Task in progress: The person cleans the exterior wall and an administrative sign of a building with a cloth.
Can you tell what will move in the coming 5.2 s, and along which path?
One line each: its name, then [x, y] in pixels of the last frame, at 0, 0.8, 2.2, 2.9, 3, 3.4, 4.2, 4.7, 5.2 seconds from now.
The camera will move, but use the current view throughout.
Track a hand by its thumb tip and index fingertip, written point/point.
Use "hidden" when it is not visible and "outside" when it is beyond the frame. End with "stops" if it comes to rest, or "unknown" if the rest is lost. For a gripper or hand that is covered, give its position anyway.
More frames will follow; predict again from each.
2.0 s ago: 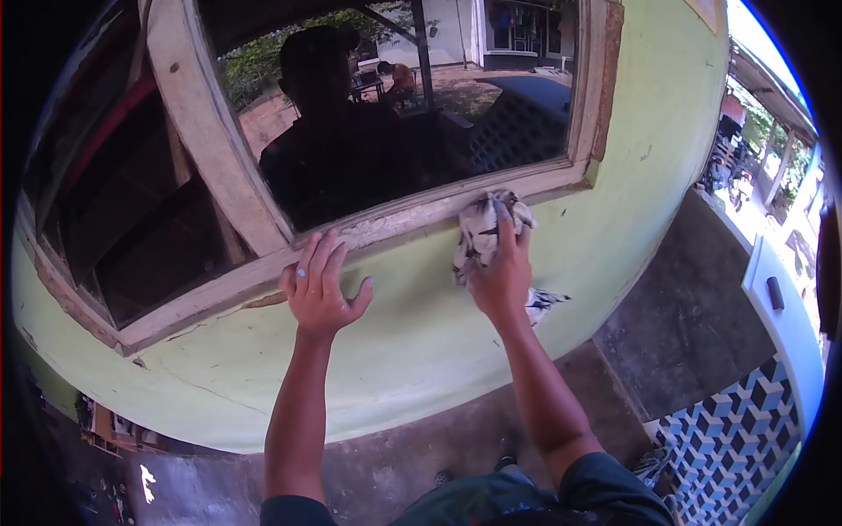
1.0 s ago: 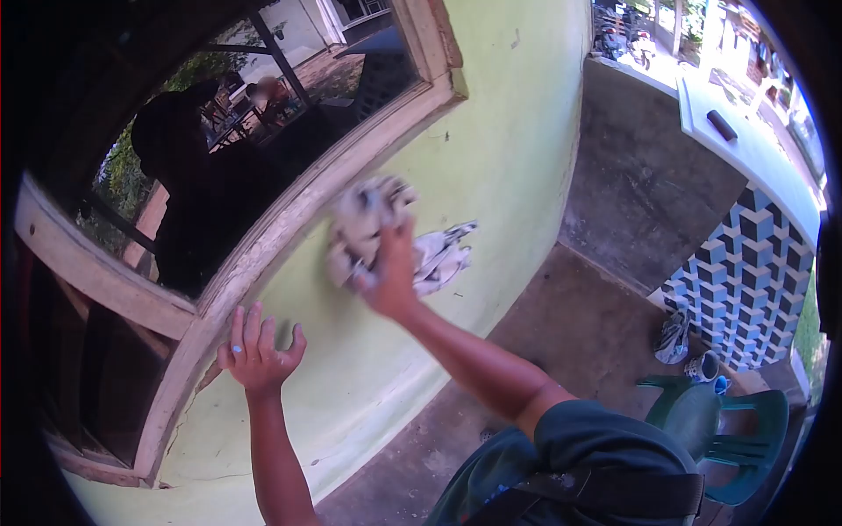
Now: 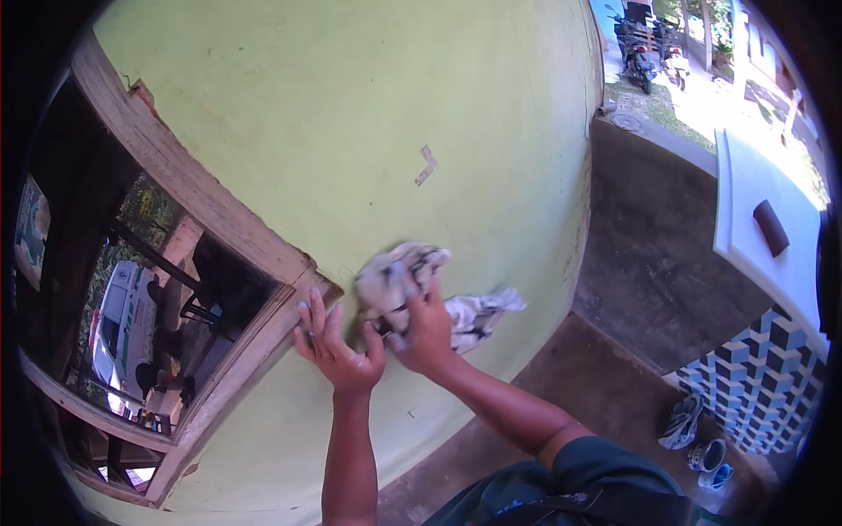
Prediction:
white cloth with black pattern: [408, 287] [419, 284] [523, 142] [496, 134] [500, 137] [559, 182] [568, 200] [565, 152] [567, 124]
left hand: [368, 326]/[344, 307] [362, 321]/[356, 315] [407, 229]/[396, 201] [436, 194]/[428, 146] [448, 157]/[445, 105] [456, 158]/[465, 107] [459, 164]/[469, 113] stops
right hand: [393, 322]/[399, 266] [396, 303]/[422, 255] [523, 146]/[545, 99] [471, 159]/[479, 92] [478, 154]/[485, 92] [551, 180]/[578, 172] [575, 180]/[595, 173] [561, 142]/[580, 115] [550, 125]/[573, 90]

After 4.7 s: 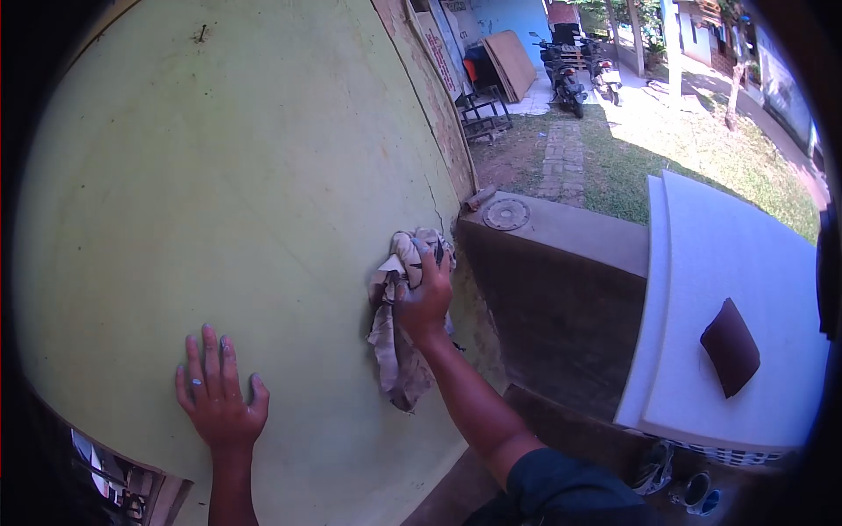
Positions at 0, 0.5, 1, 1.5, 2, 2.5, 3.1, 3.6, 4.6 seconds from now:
white cloth with black pattern: [401, 296] [376, 280] [436, 323] [248, 329] [235, 319] [258, 195] [130, 254] [129, 330] [54, 312]
left hand: [242, 378]/[222, 339] [244, 378]/[224, 341] [245, 379]/[227, 345] [199, 395]/[172, 361] [184, 403]/[153, 371] [152, 412]/[117, 385] [138, 420]/[104, 398] [123, 415]/[88, 395] [133, 427]/[100, 403]
right hand: [399, 280]/[419, 237] [357, 283]/[377, 227] [439, 285]/[466, 263] [229, 288]/[189, 239] [237, 365]/[177, 312] [225, 158]/[233, 64] [96, 211]/[54, 160] [126, 347]/[82, 347] unknown

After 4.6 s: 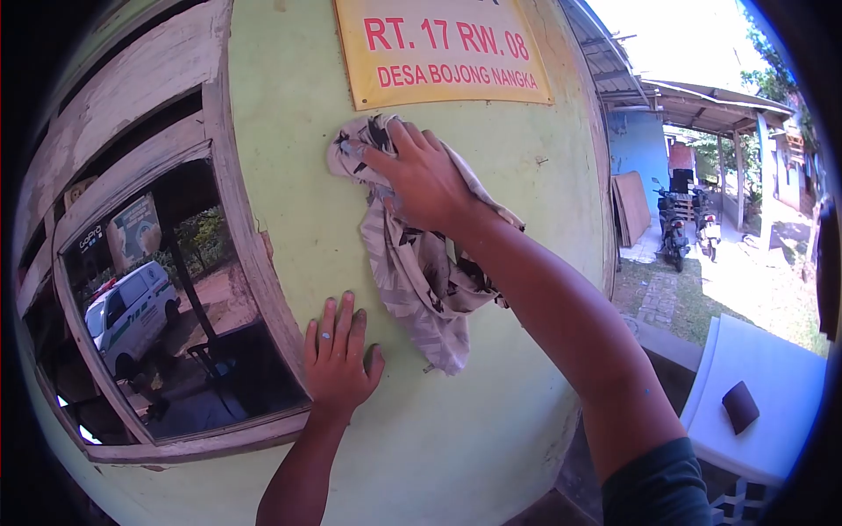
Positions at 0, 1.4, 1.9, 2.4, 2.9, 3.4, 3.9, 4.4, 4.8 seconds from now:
white cloth with black pattern: [418, 237] [469, 207] [557, 184] [540, 204] [508, 223] [513, 199] [479, 204] [498, 218] [496, 201]
left hand: [370, 349]/[357, 316] [398, 250]/[384, 191] [409, 215]/[400, 160] unknown
right hand: [387, 194]/[360, 151] [466, 139]/[458, 115] [547, 123]/[550, 106] [552, 129]/[553, 109] [483, 148]/[482, 121] [503, 131]/[515, 110] [436, 137]/[449, 107] [478, 149]/[485, 111] [436, 148]/[451, 115]

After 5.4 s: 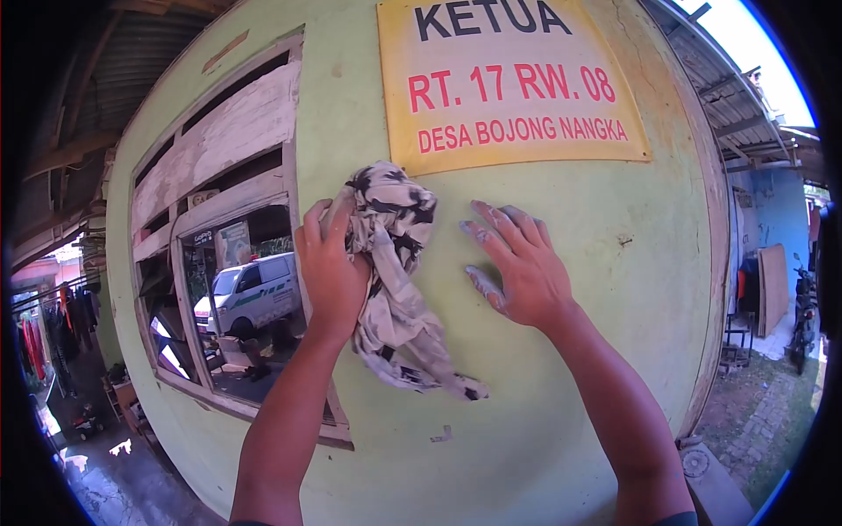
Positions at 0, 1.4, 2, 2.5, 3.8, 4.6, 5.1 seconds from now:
white cloth with black pattern: [392, 263] [375, 211] [373, 160] [381, 273] [450, 330] [579, 398] [686, 289]
left hand: [355, 250]/[349, 200] [374, 183]/[379, 148] [374, 96]/[367, 73] [378, 288]/[382, 252] [391, 306]/[416, 252] [422, 319]/[429, 300] [479, 330]/[491, 301]
right hand: [478, 269]/[473, 228] [453, 241]/[454, 213] [450, 235]/[450, 207] [460, 242]/[454, 210] [438, 246]/[441, 201] [590, 349]/[625, 311] [643, 204]/[660, 180]

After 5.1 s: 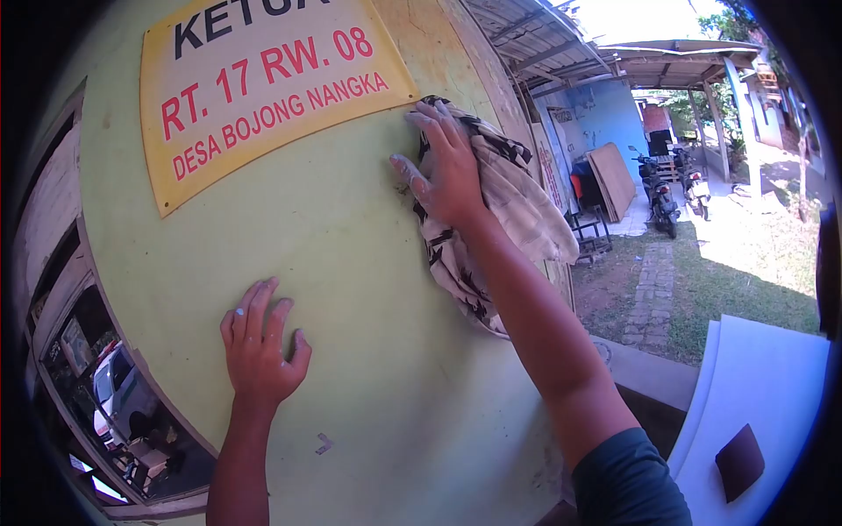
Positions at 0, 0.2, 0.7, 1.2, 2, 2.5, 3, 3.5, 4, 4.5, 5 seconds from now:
white cloth with black pattern: [489, 210] [492, 236] [443, 340] [449, 388] [452, 403] [523, 445] [502, 401] [542, 437] [539, 458] [517, 442] [533, 496]
left hand: [290, 334]/[283, 302] [308, 332]/[303, 302] [305, 335]/[301, 310] [321, 342]/[316, 305] unknown
right hand: [412, 145]/[427, 115] [455, 159]/[471, 129] [418, 323]/[423, 276] [399, 376]/[428, 328] [435, 373]/[456, 333] [535, 417]/[557, 415] [462, 405]/[476, 372] [546, 417]/[565, 414] [538, 439]/[559, 427] [505, 449]/[529, 430] [548, 471]/[545, 465]

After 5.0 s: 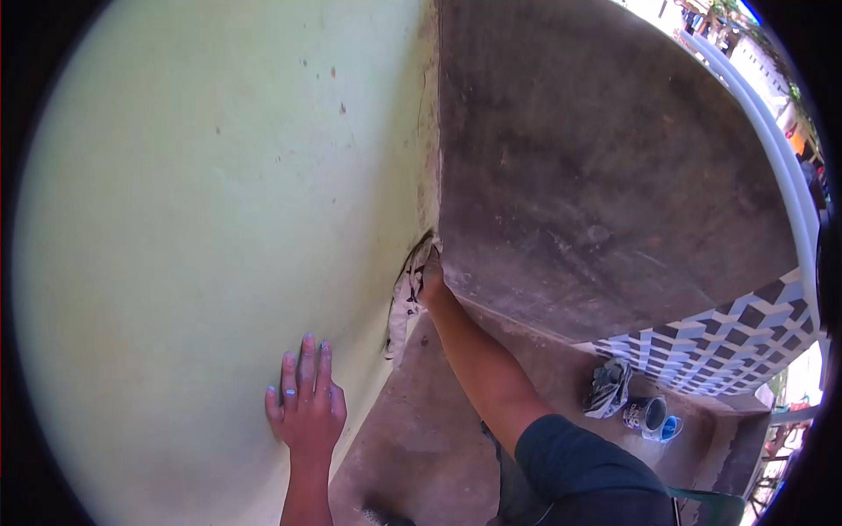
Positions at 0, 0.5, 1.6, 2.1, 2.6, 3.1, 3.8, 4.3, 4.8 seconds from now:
white cloth with black pattern: [410, 289] [411, 250] [434, 275] [419, 327] [421, 307] [354, 408] [385, 377] [323, 444] [371, 395]
left hand: [317, 382]/[323, 350] [350, 361]/[354, 347] [390, 328]/[392, 327] [393, 326]/[396, 324] [392, 367]/[393, 361] [349, 471]/[347, 462] [356, 437]/[360, 433] [306, 507]/[308, 502] [295, 485]/[297, 481]
right hand: [421, 243]/[411, 237] [380, 268]/[412, 238] [423, 277]/[438, 265] [415, 313]/[425, 310] [401, 320]/[416, 305] [351, 417]/[364, 395] [387, 361]/[397, 361] [295, 474]/[303, 445] [364, 386]/[378, 373]

